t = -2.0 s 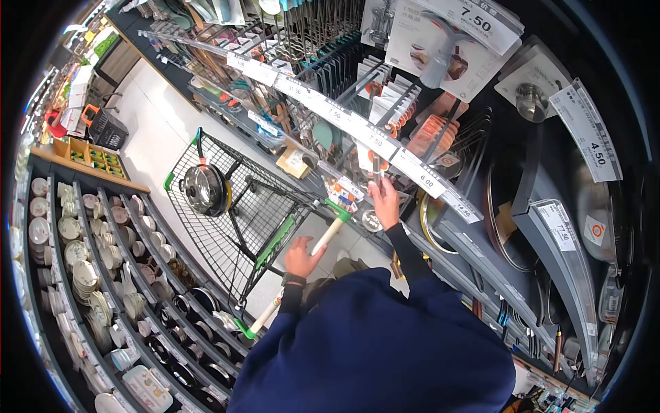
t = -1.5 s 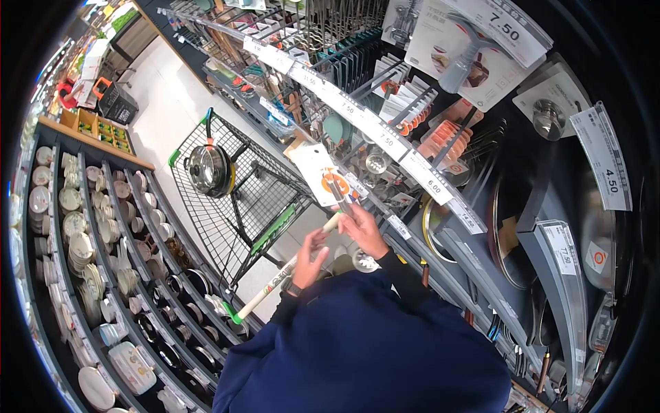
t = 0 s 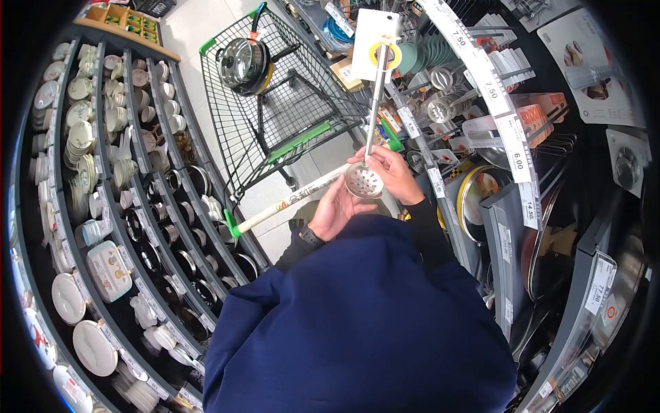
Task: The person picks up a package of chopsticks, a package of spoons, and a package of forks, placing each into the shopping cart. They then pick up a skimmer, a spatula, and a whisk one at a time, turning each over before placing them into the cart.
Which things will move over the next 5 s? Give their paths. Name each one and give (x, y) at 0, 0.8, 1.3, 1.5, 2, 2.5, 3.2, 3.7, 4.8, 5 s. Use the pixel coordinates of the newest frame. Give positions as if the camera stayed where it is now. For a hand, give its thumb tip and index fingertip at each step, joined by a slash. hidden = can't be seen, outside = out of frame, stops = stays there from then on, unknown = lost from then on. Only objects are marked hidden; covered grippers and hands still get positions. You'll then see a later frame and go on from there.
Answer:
steel skimmer with white and orange tag: (374, 112) (376, 113) (380, 107) (374, 106) (365, 107) (370, 106) (366, 107) (361, 108) (339, 134) (346, 131)
left hand: (341, 174)/(367, 170) (338, 184)/(353, 176) (343, 184)/(352, 168) (340, 180)/(351, 166) (326, 168)/(339, 156) (325, 169)/(339, 155) (315, 170)/(331, 160) (309, 162)/(331, 153) (330, 199)/(300, 170) (331, 196)/(319, 177)
right hand: (368, 158)/(358, 157) (366, 160)/(355, 158) (366, 154)/(356, 151) (361, 153)/(352, 150) (352, 147)/(343, 142) (353, 147)/(345, 142) (347, 148)/(339, 144) (339, 153)/(331, 150) (331, 140)/(316, 142) (338, 141)/(323, 138)

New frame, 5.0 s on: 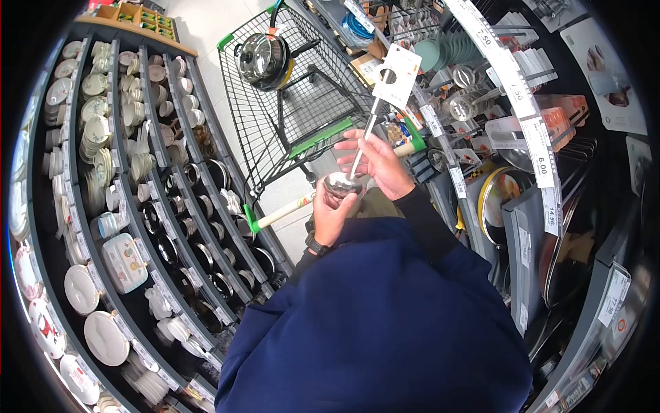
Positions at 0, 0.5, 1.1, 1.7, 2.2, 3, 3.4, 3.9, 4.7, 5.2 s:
steel skimmer with white and orange tag: (369, 128) (378, 122) (359, 121) (327, 111) (270, 120) (308, 111) (316, 113) (318, 118) (292, 53) (292, 53)
black wire shopping cart with green trim: (297, 102) (297, 102) (297, 102) (297, 102) (296, 105) (295, 95) (294, 91) (298, 83) (298, 78) (289, 67)
left hand: (354, 194)/(341, 174) (321, 176)/(349, 175) (319, 158)/(368, 170) (308, 143)/(336, 159) (266, 152)/(262, 157) (294, 134)/(290, 126) (298, 131)/(297, 123) (294, 132)/(291, 129) (298, 109)/(299, 100) (330, 132)/(330, 113)
right hand: (361, 138)/(346, 135) (364, 146)/(353, 147) (351, 143)/(344, 148) (342, 126)/(340, 128) (391, 123)/(400, 109) (398, 120)/(398, 105) (398, 117)/(396, 102) (396, 113)/(393, 98) (387, 113)/(387, 104) (364, 84)/(363, 82)

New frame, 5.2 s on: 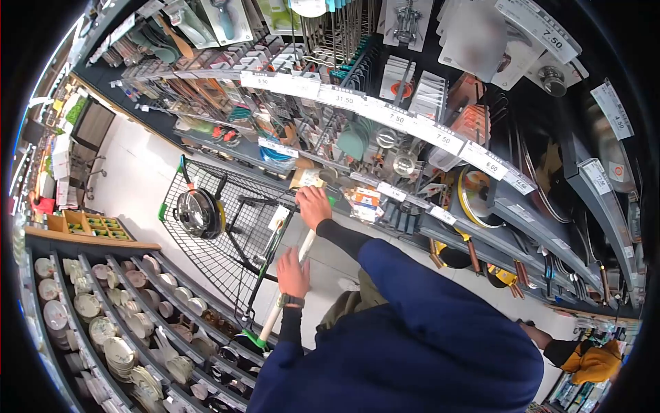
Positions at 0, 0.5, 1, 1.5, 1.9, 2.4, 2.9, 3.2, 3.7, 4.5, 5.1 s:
green silicone spatula with dark tag: hidden (358, 125) (350, 142) (339, 170) (324, 197) (304, 203) (304, 204) (295, 202) (288, 201) (294, 198) (294, 200)
black wire shopping cart with green trim: (237, 229) (218, 211) (210, 198) (199, 200) (192, 205) (198, 215) stops
left hand: (308, 261)/(295, 247) (272, 225)/(257, 223) (256, 215)/(244, 214) (256, 217)/(244, 211) (255, 230)/(243, 218) (268, 243)/(271, 229) (274, 264)/(285, 246) (270, 263)/(280, 245) (269, 262)/(278, 243) (276, 267)/(285, 253) (280, 268)/(287, 259)
right hand: (302, 203)/(299, 202) (355, 143)/(361, 136) (348, 142)/(358, 135) (338, 175)/(340, 173) (314, 213)/(316, 210) (296, 210)/(296, 206) (300, 211)/(300, 204) (297, 207)/(290, 198) (286, 211)/(283, 198) (291, 208)/(290, 193) (291, 208)/(291, 194)

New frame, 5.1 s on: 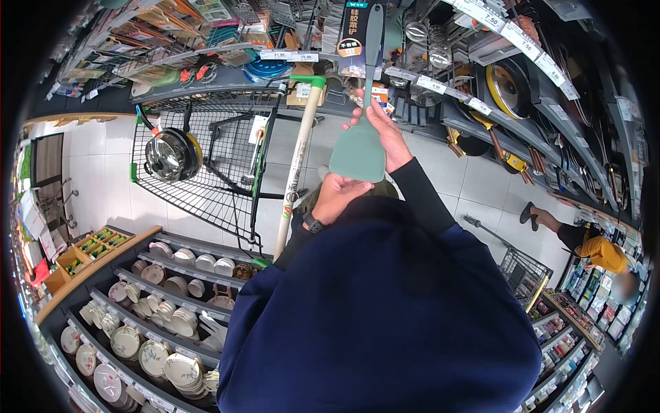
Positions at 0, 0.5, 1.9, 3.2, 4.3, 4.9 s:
green silicone spatula with dark tag: (368, 97) (368, 103) (366, 117) (373, 115) (370, 110) (341, 120)
left hand: (368, 185)/(371, 172) (346, 182)/(335, 147) (327, 156)/(339, 144) (319, 149)/(339, 144) (323, 151)/(334, 137) (283, 179)/(307, 157)
right hand: (370, 107)/(359, 91) (368, 116)/(359, 100) (370, 106)/(363, 104) (376, 105)/(370, 105) (373, 100)/(363, 102) (332, 138)/(328, 126)

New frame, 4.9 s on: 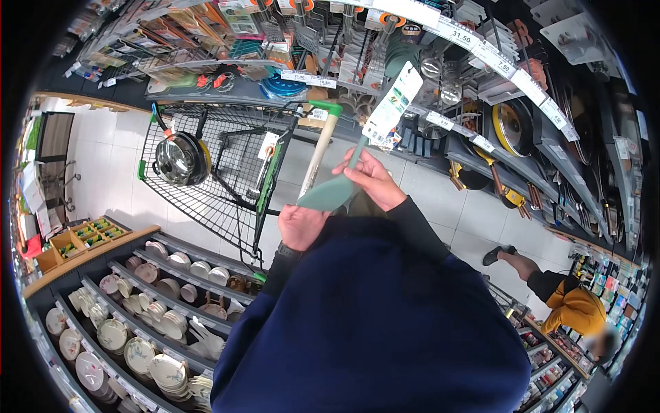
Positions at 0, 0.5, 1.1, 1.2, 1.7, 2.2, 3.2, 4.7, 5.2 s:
green silicone spatula with dark tag: (357, 153) (345, 154) (355, 138) (358, 133) (353, 136) (333, 136) (247, 182) (247, 168) (249, 169)
left hand: (297, 201)/(322, 184) (316, 208)/(309, 187) (329, 192)/(331, 187) (337, 185)/(339, 180) (347, 183)/(346, 177) (322, 187)/(325, 180) (234, 199)/(237, 200) (240, 178)/(240, 176) (295, 131)/(296, 119)
right hand: (348, 169)/(345, 157) (334, 184)/(320, 166) (352, 159)/(340, 144) (357, 151)/(346, 138) (358, 149)/(347, 140) (335, 150)/(326, 143) (290, 135)/(286, 136) (299, 136)/(294, 136) (334, 117)/(329, 108)

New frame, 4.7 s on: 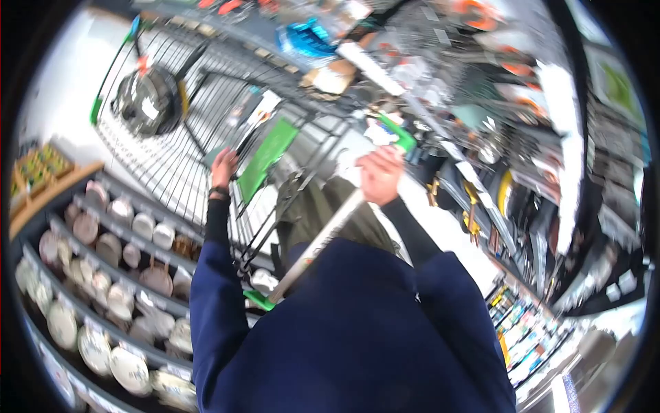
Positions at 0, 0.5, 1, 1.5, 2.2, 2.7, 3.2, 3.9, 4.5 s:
green silicone spatula with dark tag: hidden hidden (498, 127) (499, 174) (459, 202) (457, 218) (466, 229) (464, 237) (434, 233)
left hand: (230, 153)/(228, 148) (380, 176)/(387, 161) (440, 197)/(443, 188) (463, 204)/(463, 181) (437, 226)/(440, 217) (415, 246)/(417, 242) (422, 258)/(424, 249) (435, 276)/(437, 265) (370, 268)/(372, 239)
right hand: (364, 167)/(360, 166) (423, 173)/(427, 165) (497, 119)/(500, 119) (497, 180)/(502, 178) (460, 222)/(459, 215) (457, 234)/(454, 227) (488, 233)/(479, 220) (465, 246)/(459, 238) (446, 247)/(432, 230)

